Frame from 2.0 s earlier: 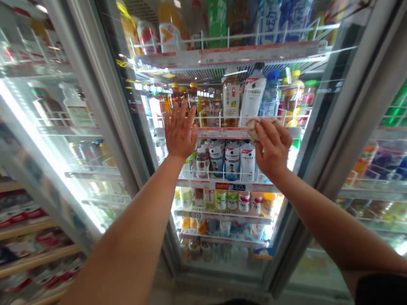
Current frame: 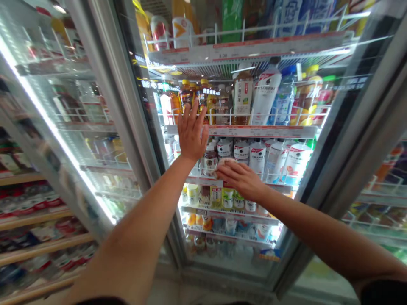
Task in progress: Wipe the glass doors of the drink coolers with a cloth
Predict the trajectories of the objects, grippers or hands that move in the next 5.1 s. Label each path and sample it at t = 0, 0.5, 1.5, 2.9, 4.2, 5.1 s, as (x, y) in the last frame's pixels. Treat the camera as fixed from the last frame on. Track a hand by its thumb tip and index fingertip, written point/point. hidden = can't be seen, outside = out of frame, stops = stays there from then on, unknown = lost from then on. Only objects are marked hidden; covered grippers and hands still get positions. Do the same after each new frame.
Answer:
crumpled beige cloth: (224, 166) (231, 161) (204, 164) (212, 140) (226, 136) (242, 162)
left hand: (209, 132)/(209, 110) (225, 173)/(237, 163) (205, 172)/(210, 161) (216, 158)/(216, 144) (228, 150)/(230, 137) (247, 172)/(251, 161)
right hand: (233, 174)/(220, 164) (254, 158)/(256, 140) (259, 160)/(262, 142) (262, 161)/(258, 141) (262, 161)/(256, 141) (265, 159)/(255, 142)

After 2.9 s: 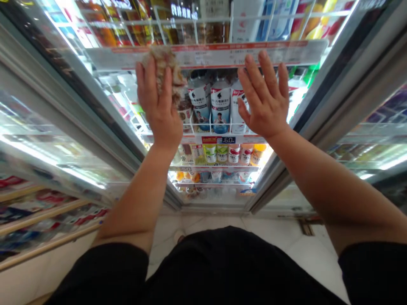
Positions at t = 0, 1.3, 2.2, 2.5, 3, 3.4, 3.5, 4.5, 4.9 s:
crumpled beige cloth: (163, 71) (184, 63) (216, 109) (167, 65) (156, 79) (153, 87) (158, 99) (135, 62) outside
left hand: (176, 103)/(174, 81) (193, 90)/(193, 66) (222, 122)/(227, 107) (183, 106)/(179, 73) (175, 109)/(169, 84) (170, 112)/(169, 93) (175, 122)/(173, 104) (155, 96)/(143, 62) (139, 32)/outside

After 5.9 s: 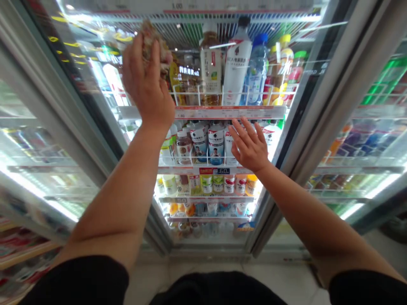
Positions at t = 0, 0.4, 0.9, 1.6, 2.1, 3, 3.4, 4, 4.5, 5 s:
crumpled beige cloth: (153, 48) (178, 103) (181, 127) (185, 119) (184, 88) (161, 120) (187, 162) (189, 138) (197, 135) (208, 146)
left hand: (160, 78)/(157, 49) (182, 121)/(191, 104) (182, 141)/(193, 129) (190, 137)/(199, 122) (190, 112)/(198, 94) (170, 139)/(176, 123) (184, 170)/(196, 166) (188, 150)/(198, 144) (196, 152)/(207, 143) (206, 162)/(208, 150)
right hand: (235, 144)/(228, 127) (233, 145)/(229, 128) (232, 145)/(228, 128) (232, 144)/(229, 127) (232, 145)/(229, 128) (233, 145)/(229, 128) (233, 145)/(229, 128) (233, 145)/(229, 128) (233, 145)/(228, 129) (212, 173)/(198, 169)

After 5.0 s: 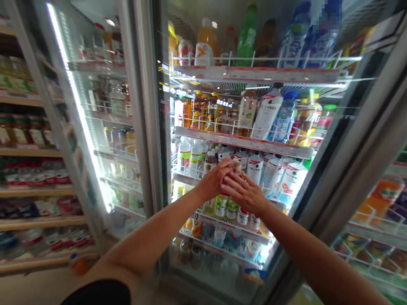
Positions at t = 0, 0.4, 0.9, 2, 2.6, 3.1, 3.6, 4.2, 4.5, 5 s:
crumpled beige cloth: (234, 168) (225, 181) (203, 164) (222, 157) (258, 151) (257, 161) (258, 166) (231, 190) (254, 151) (261, 128)
left hand: (229, 181)/(234, 170) (201, 185)/(199, 169) (192, 171)/(190, 157) stops
right hand: (232, 193)/(221, 185) (228, 193)/(221, 184) (217, 170)/(204, 159) (228, 169)/(218, 157) (254, 167)/(253, 153) (253, 175)/(253, 162) (255, 180)/(255, 166) (238, 196)/(232, 184) (252, 165)/(250, 152) (255, 145)/(261, 127)

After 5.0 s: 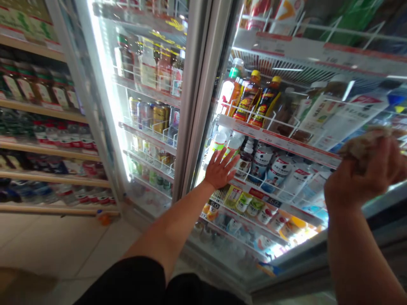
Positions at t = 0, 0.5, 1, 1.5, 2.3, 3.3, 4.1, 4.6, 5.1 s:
crumpled beige cloth: (364, 147) (357, 151) (338, 168) (327, 181) (287, 187) (271, 194) (310, 171) (255, 150) (194, 177)
left hand: (236, 171)/(239, 157) (236, 171)/(240, 157) (236, 171)/(240, 156) (235, 171)/(239, 156) (235, 171)/(239, 157) (235, 169)/(239, 155) (233, 169)/(237, 156) (207, 175)/(220, 167) (115, 153)/(117, 138)
right hand: (339, 163)/(365, 146) (338, 168)/(348, 150) (326, 181)/(338, 166) (318, 191)/(327, 178) (291, 199)/(287, 189) (280, 204)/(273, 194) (309, 181)/(321, 169) (257, 160)/(261, 146) (198, 183)/(197, 172)

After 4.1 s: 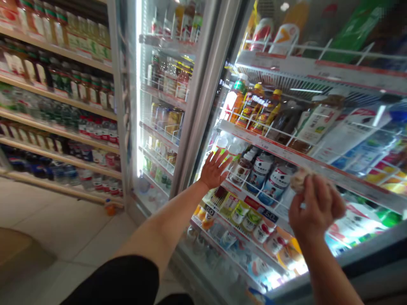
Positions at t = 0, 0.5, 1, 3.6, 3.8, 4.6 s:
crumpled beige cloth: (301, 179) (246, 152) (189, 173) (147, 94) (154, 89) (155, 104)
left hand: (227, 171)/(232, 158) (200, 172)/(212, 165) (129, 143)/(133, 131) unknown
right hand: (301, 190)/(310, 176) (248, 162)/(251, 147) (192, 179)/(192, 168) (151, 106)/(142, 90) (156, 104)/(147, 86) (155, 117)/(146, 101)

